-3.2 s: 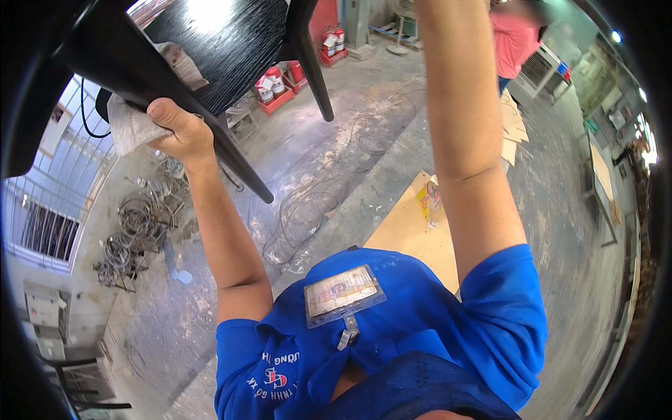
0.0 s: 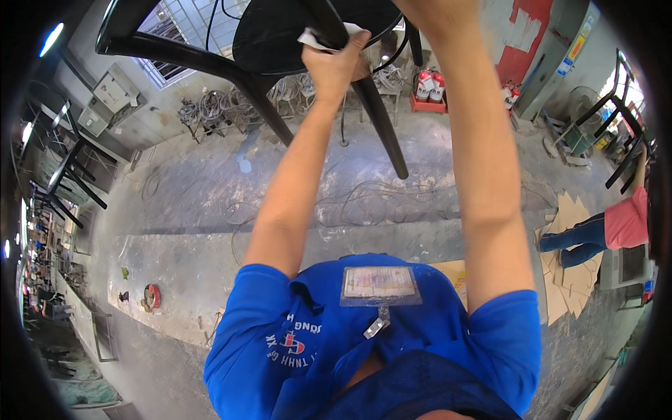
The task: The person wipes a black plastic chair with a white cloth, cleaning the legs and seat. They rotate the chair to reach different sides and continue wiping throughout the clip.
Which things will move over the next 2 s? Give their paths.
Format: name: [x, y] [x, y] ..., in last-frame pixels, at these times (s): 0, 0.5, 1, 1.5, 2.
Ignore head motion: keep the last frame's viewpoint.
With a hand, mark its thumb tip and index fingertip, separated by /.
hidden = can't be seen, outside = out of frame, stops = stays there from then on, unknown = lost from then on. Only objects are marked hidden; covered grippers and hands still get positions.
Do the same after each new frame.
black chair: [299, 37] [296, 32] [271, 36] [302, 35] [330, 29]
white cloth: [320, 39] [242, 58] [241, 68] [241, 75] [241, 80]
left hand: [360, 25]/[338, 24] [253, 32]/[244, 33] [181, 15]/[185, 1] [190, 61]/[193, 47] [221, 84]/[231, 70]
right hand: outside [332, 163]/[333, 150] [290, 179]/[299, 157] [295, 156]/[300, 139] [290, 152]/[298, 136]

